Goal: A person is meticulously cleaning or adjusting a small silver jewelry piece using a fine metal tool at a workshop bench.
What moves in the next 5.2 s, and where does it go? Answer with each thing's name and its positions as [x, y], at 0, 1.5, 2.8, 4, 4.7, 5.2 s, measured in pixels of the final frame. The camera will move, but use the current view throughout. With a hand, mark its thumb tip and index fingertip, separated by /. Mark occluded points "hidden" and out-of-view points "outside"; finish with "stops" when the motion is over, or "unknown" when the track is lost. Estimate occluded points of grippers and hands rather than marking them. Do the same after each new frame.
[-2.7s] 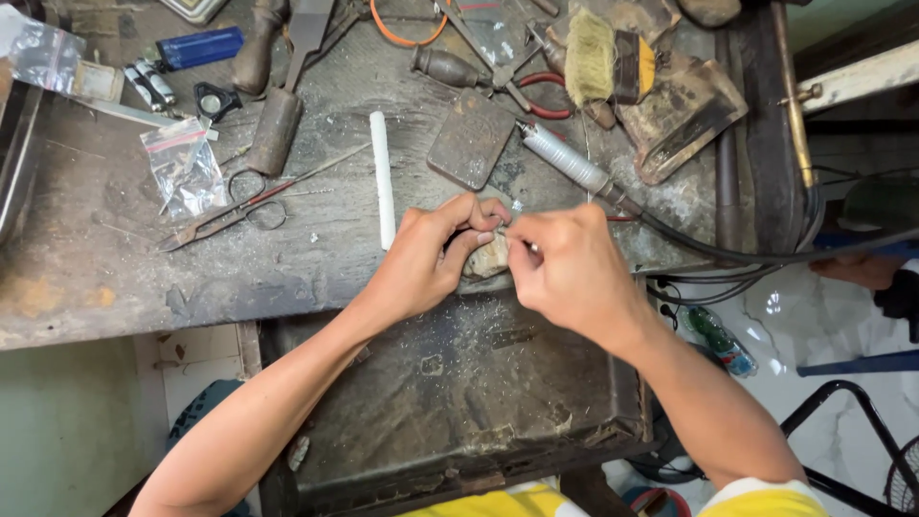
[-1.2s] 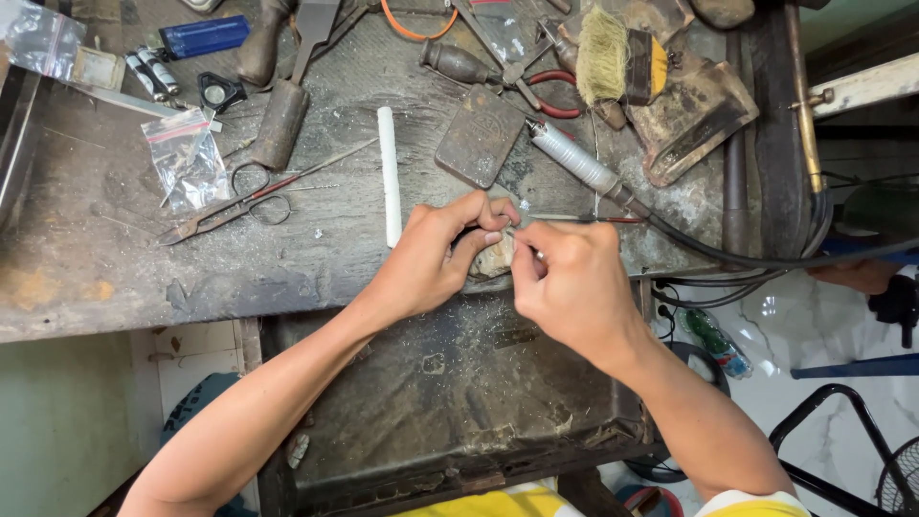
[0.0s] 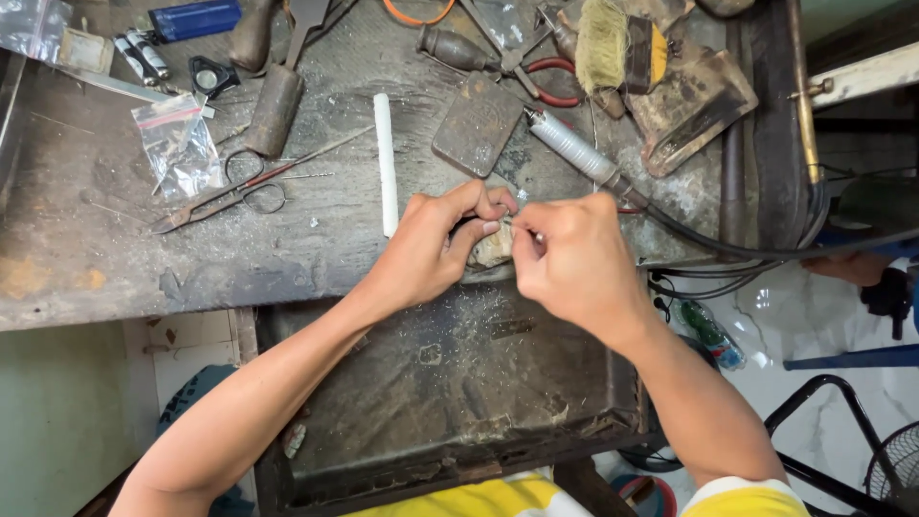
right hand: [518, 228]/[532, 255] [529, 222]/[509, 236] [516, 228]/[519, 252] [517, 231]/[521, 256] [529, 222]/[512, 238] [528, 220]/[513, 241]

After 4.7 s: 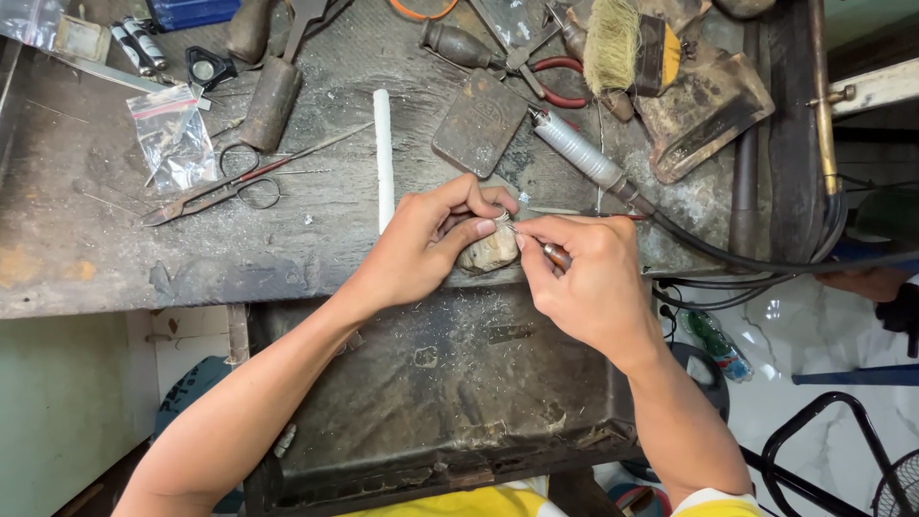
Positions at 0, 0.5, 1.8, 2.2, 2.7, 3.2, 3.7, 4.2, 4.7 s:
right hand: [529, 228]/[511, 244] [528, 226]/[511, 247] [521, 232]/[517, 246] [524, 229]/[519, 256] [520, 229]/[520, 256] [521, 232]/[525, 263] [525, 231]/[510, 244] stops

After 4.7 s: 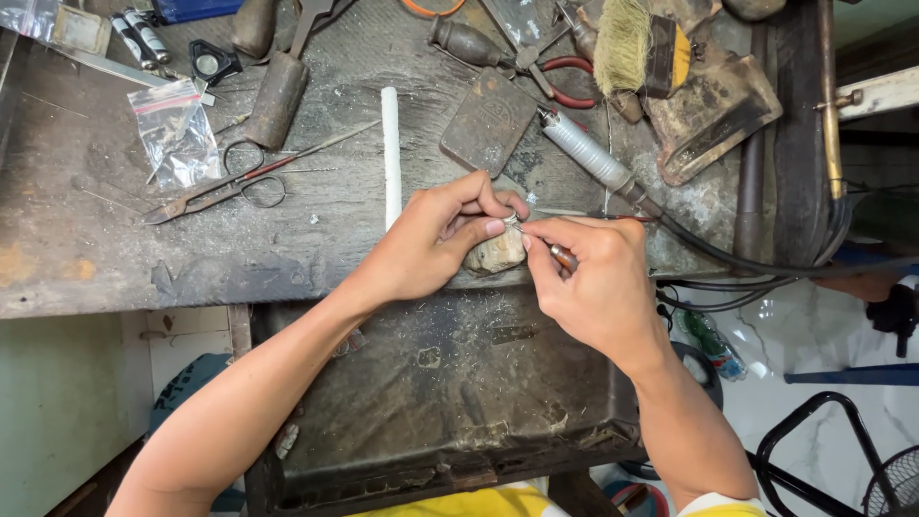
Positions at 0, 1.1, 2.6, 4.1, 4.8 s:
right hand: [538, 230]/[521, 244] [534, 230]/[537, 260] [534, 232]/[526, 255] [535, 233]/[524, 246] [534, 237]/[520, 249]

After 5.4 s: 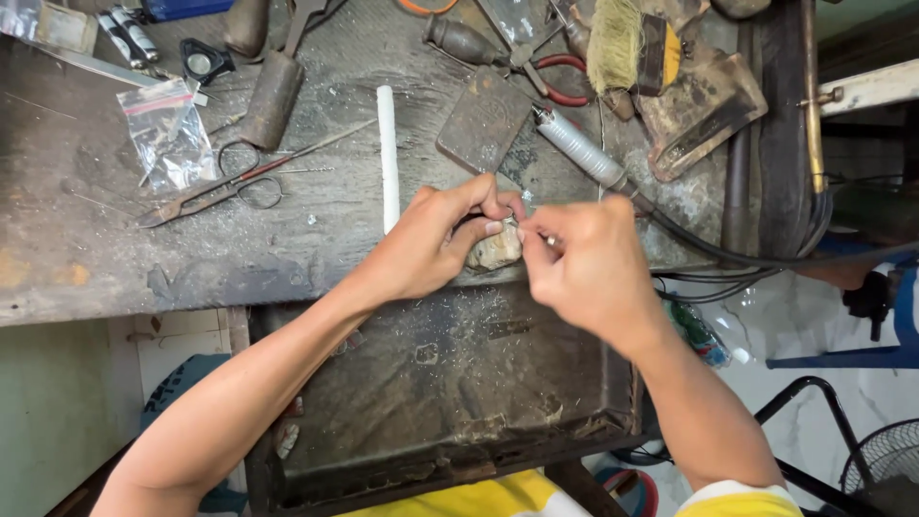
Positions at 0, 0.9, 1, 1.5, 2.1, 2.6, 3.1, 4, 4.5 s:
small silver ring: [510, 221] [512, 219] [514, 218] [512, 216] [510, 215] [501, 206] [499, 203] [500, 197] [496, 195]
pointed graver with round wooden handle: [550, 241] [559, 247] [560, 248] [565, 251] [561, 254] [557, 99] [535, 73] stops
thin needle file with reddish handle: [589, 208] [589, 208] [589, 208] [589, 208] [589, 208] hidden hidden [565, 206] [559, 208]
left hand: [503, 217]/[499, 222] [505, 216]/[501, 221] [504, 216]/[501, 218] [502, 216]/[506, 215] [500, 216]/[507, 208] [491, 212]/[498, 181] stops
right hand: [526, 235]/[532, 257] [531, 234]/[541, 267] [528, 227]/[544, 255] [541, 232]/[530, 245] [537, 230]/[521, 236] [547, 102]/[516, 93] [544, 117]/[524, 99] [567, 217]/[549, 207] [562, 211]/[546, 200]

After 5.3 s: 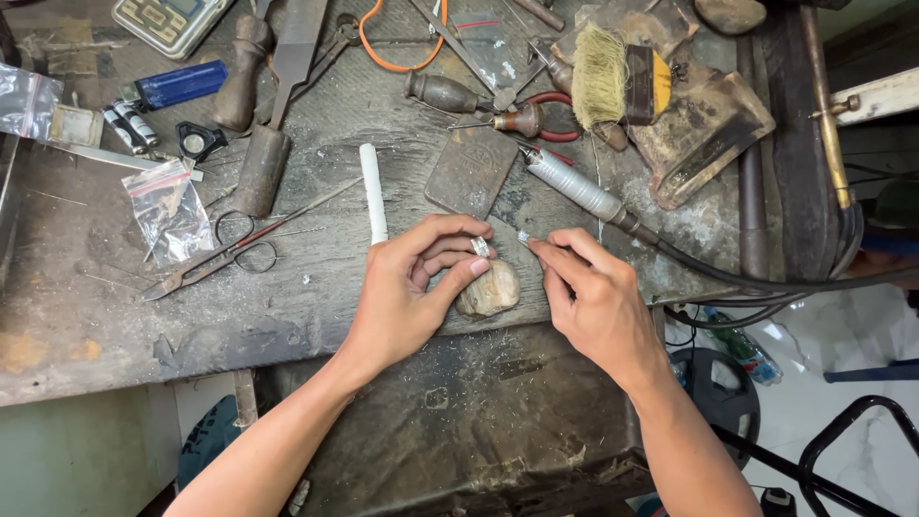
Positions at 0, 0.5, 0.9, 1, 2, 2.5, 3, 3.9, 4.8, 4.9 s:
small silver ring: [480, 247] [500, 259] [505, 261] [516, 271] stops
thin needle file with reddish handle: [546, 253] [554, 261] [566, 271] [573, 275] [572, 298] [571, 298] [571, 297] [569, 302] [553, 307] [554, 306]
left hand: [484, 263]/[486, 229] [508, 275]/[509, 246] [513, 273]/[520, 248] [522, 280]/[531, 261] [529, 293]/[532, 267] stops
right hand: [549, 255]/[529, 249] [555, 254]/[537, 247] [559, 256]/[537, 247] [571, 260]/[548, 253] [562, 282]/[538, 281] [562, 284]/[536, 283] [561, 286]/[534, 285] [564, 285]/[537, 287] [558, 303]/[529, 291] [558, 302]/[530, 290]

